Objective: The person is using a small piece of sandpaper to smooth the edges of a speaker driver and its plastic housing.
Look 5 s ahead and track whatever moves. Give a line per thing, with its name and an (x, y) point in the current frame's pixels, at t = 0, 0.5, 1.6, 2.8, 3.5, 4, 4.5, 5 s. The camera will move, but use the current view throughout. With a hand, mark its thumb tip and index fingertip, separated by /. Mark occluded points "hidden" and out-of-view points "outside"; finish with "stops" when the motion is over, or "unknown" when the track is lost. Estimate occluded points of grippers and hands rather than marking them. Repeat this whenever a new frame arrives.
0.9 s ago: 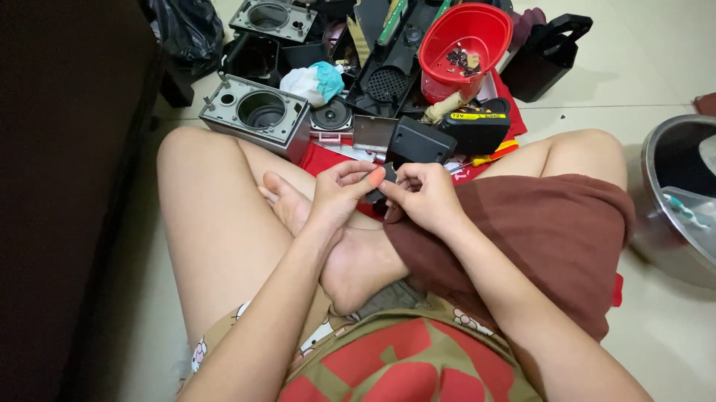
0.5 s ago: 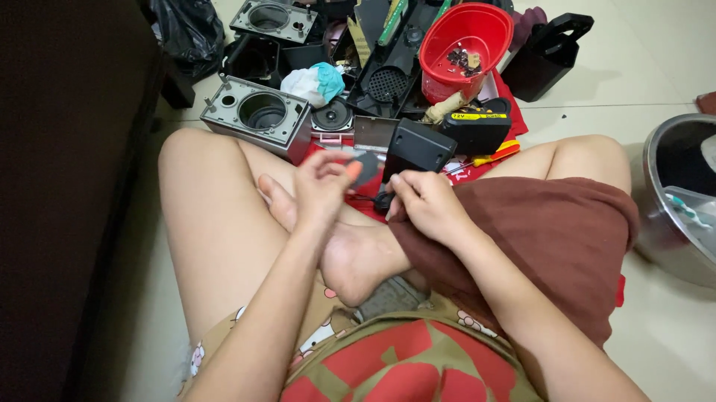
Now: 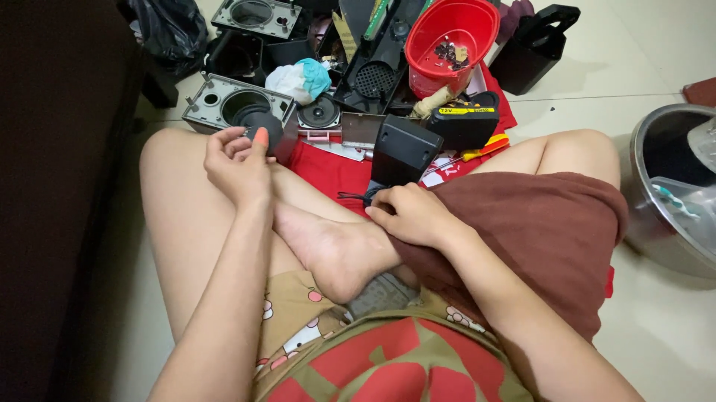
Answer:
small dark gray sandpaper piece: (263, 130) (361, 109) hidden hidden hidden hidden hidden hidden
black plastic speaker housing: (403, 152) (403, 152) (386, 156) (352, 151) (351, 148) (347, 165) (348, 168) (372, 161)
black cordless drill with yellow 12V label: (463, 122) (463, 122) (463, 122) (437, 115) (460, 120) stops
left hand: (264, 134)/(242, 131) (353, 104)/(339, 104) (407, 158)/(380, 126) (361, 149)/(335, 131) (358, 146)/(331, 126) (344, 135)/(310, 140) (344, 153)/(312, 151) (366, 154)/(339, 146)
right hand: (373, 212)/(376, 216) (381, 212)/(384, 214) (452, 182)/(444, 176) (440, 94)/(432, 99) (470, 88)/(469, 75) (454, 174)/(458, 184) stops

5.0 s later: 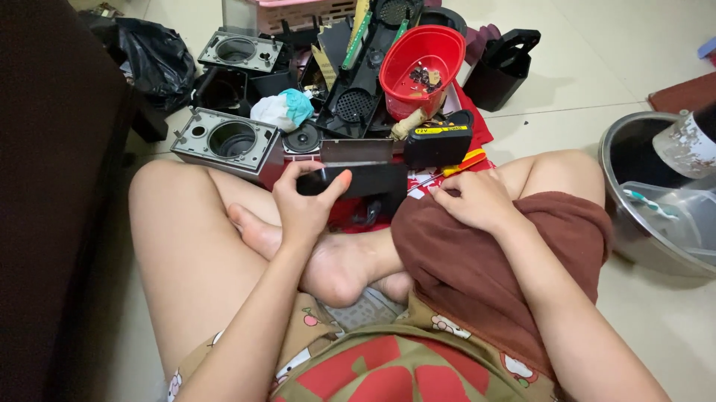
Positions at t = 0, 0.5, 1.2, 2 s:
black plastic speaker housing: (358, 184) (385, 196) (373, 191) (373, 190)
left hand: (351, 178)/(325, 172) (366, 231)/(347, 197) (347, 233)/(338, 175) (352, 230)/(334, 177)

